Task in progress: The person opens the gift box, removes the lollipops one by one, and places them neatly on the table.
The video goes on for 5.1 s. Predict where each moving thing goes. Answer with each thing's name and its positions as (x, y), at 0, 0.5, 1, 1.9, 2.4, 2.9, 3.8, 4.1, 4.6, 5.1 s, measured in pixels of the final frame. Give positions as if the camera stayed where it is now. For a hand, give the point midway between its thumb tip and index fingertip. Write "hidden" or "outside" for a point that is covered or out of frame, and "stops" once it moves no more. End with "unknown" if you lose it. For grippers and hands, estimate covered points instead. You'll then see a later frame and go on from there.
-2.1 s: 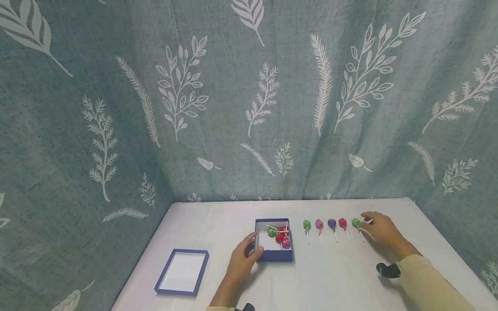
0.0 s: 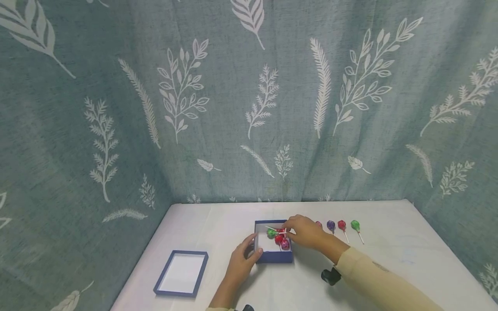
green lollipop: (272, 233) (272, 233) (272, 233) (270, 233) (267, 235) (266, 236) (268, 230) (269, 226) (280, 226) (294, 229)
right hand: (278, 230) (270, 232) (266, 228) (263, 232) (260, 234) (258, 237) (260, 231) (260, 227) (269, 227) (282, 229)

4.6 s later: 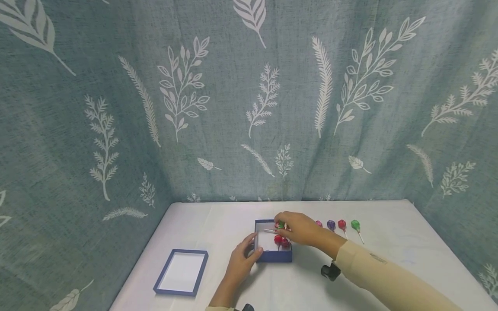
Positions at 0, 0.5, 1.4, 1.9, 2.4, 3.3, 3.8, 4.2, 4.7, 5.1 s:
green lollipop: (281, 225) (295, 228) (310, 244) (313, 252) (314, 253) stops
right hand: (269, 226) (282, 229) (298, 242) (302, 250) (302, 251) (302, 251) (303, 249) (295, 240) (275, 235) (269, 234)

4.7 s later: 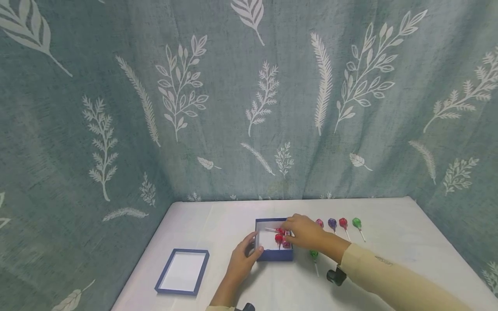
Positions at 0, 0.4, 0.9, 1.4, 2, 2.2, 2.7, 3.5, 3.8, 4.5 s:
red lollipop: (279, 238) (279, 238) hidden hidden hidden hidden hidden (270, 224) (278, 219) (305, 226)
right hand: (275, 234) (269, 233) (270, 235) (270, 237) (267, 232) (264, 230) (258, 229) (261, 223) (266, 218) (294, 228)

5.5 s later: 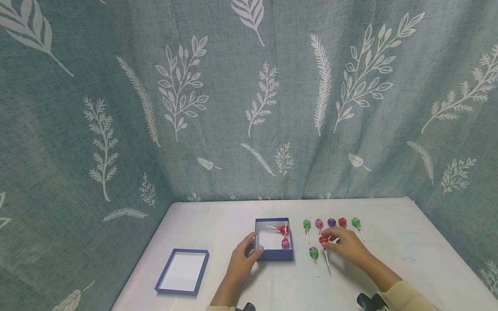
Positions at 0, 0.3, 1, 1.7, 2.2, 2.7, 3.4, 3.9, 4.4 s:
red lollipop: (324, 241) (327, 243) (328, 248) (328, 250) (327, 251) stops
right hand: (314, 239) (317, 241) (319, 246) (319, 248) (318, 249) (315, 245) (285, 235) (268, 236) (267, 243)

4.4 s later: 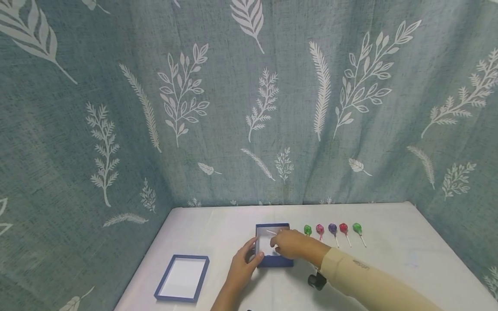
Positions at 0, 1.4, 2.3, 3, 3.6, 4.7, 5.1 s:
pink lollipop: hidden (282, 248) (274, 224) (288, 223) (299, 226) (310, 230) (314, 233)
right hand: (268, 248) (271, 242) (264, 225) (277, 225) (287, 227) (298, 232) (301, 233)

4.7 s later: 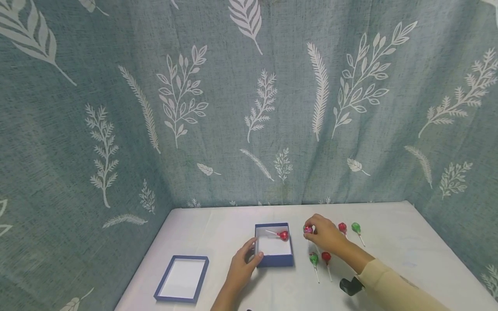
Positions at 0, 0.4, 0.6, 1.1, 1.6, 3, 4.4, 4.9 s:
pink lollipop: (309, 230) (313, 233) (316, 234) (325, 238) (334, 244) (342, 255) stops
right hand: (297, 232) (300, 232) (303, 233) (313, 236) (323, 242) (330, 252) stops

